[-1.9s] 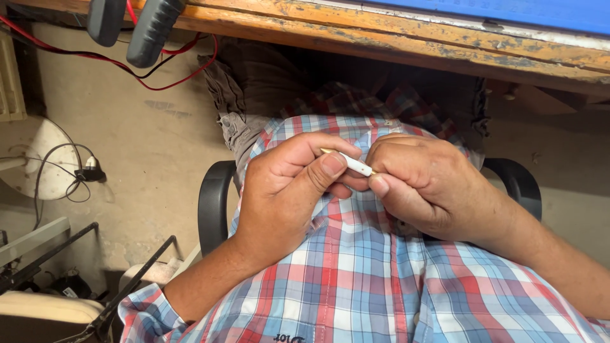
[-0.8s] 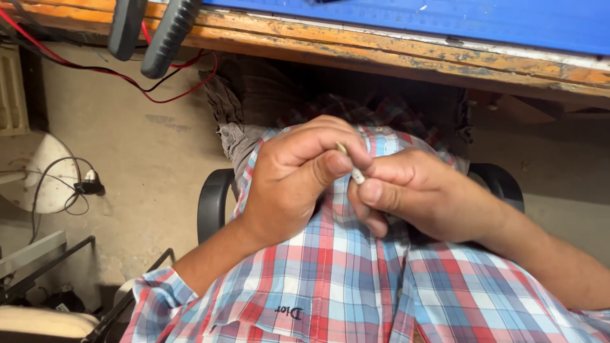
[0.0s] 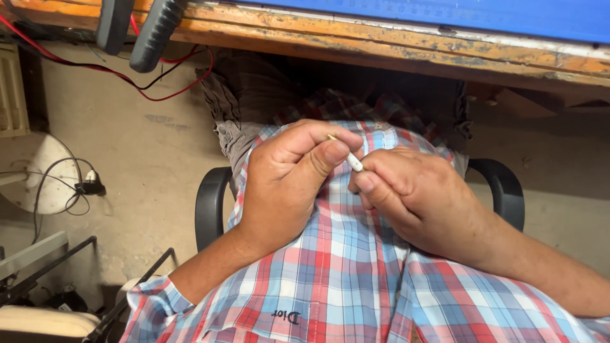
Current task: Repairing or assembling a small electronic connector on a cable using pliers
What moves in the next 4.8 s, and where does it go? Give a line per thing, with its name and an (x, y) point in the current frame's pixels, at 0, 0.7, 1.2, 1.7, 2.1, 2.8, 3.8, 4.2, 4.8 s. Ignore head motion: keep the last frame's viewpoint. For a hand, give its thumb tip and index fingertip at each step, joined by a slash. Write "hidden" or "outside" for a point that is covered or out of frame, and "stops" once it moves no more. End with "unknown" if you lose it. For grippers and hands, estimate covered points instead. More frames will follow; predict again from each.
white plastic sleeve: (354, 161) (354, 153) (356, 155) (358, 159) (358, 160) (358, 167) (361, 172) (360, 173) (372, 173)
pointed brass probe tip: (342, 148) (374, 162) (377, 149) (375, 151) (375, 152) (373, 159) (375, 165) (354, 170) (356, 172)
left hand: (344, 142)/(357, 141) (344, 141)/(354, 143) (350, 160)/(348, 144) (355, 167)/(347, 149) (355, 168)/(347, 150) (359, 174)/(363, 161) (352, 173)/(368, 184) (359, 183)/(359, 157) (362, 175)/(349, 166)
right hand: (363, 176)/(371, 197) (384, 181)/(376, 172) (395, 152)/(377, 160) (390, 150)/(378, 165) (388, 150)/(377, 170) (384, 152)/(381, 172) (384, 171)/(371, 168) (389, 157)/(387, 184) (370, 178)/(367, 170)

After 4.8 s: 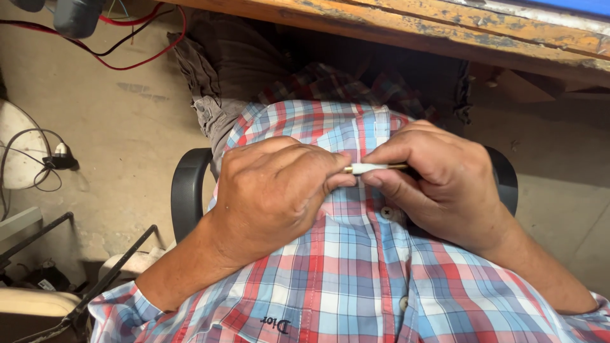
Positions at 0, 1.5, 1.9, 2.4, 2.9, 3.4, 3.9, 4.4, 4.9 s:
white plastic sleeve: (368, 168) (397, 166) (389, 162) (382, 164) outside outside outside stops
pointed brass probe tip: (351, 170) (359, 172) (357, 172) (358, 168) outside outside outside stops
left hand: (357, 173)/(343, 161) (348, 179)/(336, 169) (354, 185)/(339, 172) (356, 176)/(345, 162) outside outside outside outside outside
right hand: (366, 175)/(362, 165) (396, 171)/(390, 161) (392, 166)/(381, 160) (384, 171)/(379, 160) (601, 18)/(586, 8) outside outside outside outside

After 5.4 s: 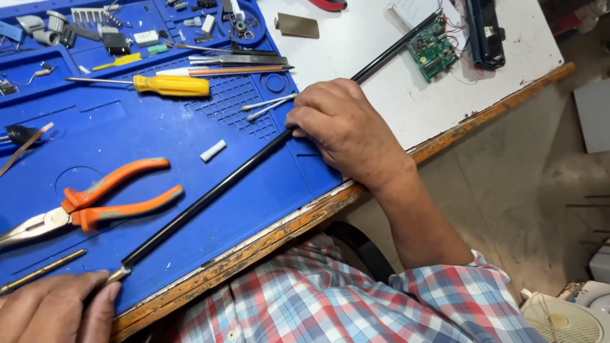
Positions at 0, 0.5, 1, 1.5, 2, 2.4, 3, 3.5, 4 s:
long black tube: (286, 135) (284, 132) (234, 171) (222, 167) (221, 168) (220, 171) (217, 175) (217, 179) (222, 179)
short brass sleeve: (115, 276) (107, 274) (119, 271) (89, 283) (58, 291) hidden hidden hidden hidden
thin yellow wire: hidden hidden hidden (125, 257) (114, 264) (122, 274) (138, 276) stops
small white plastic ring: (125, 270) (117, 267) (125, 265) (117, 261) (124, 256) (128, 255) (131, 254) (115, 265) hidden
left hand: (112, 280)/(107, 270) (104, 281)/(95, 263) (123, 279)/(111, 274) (86, 279)/(78, 301) (21, 318)/(43, 333) (23, 313)/(42, 325) outside/(26, 336) (125, 275)/(105, 307) (102, 270)/(115, 288)
right hand: (293, 125)/(292, 120) (288, 128)/(286, 121) (250, 187)/(247, 167) (146, 252)/(139, 228) (145, 243)/(141, 237) (144, 241)/(149, 235) (143, 242)/(143, 235) (147, 244)/(134, 235) (144, 246)/(150, 235)

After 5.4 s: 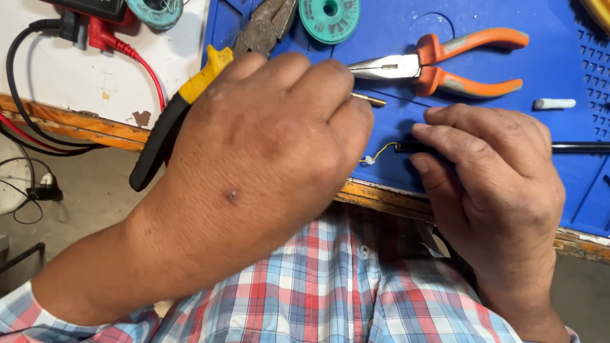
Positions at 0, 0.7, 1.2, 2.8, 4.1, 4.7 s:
long black tube: (574, 148) (579, 150) (583, 153) outside (461, 163) (496, 165)
thin yellow wire: (383, 149) (381, 144) (369, 151) hidden (337, 167) (321, 184)
left hand: (321, 107)/(322, 142) (346, 139)/(344, 168) (344, 132)/(318, 164) unknown
right hand: (417, 146)/(420, 130) (411, 145)/(415, 128) (403, 147)/(413, 129) (560, 160)/(576, 145) (427, 190)/(440, 157) (330, 177)/(332, 178)

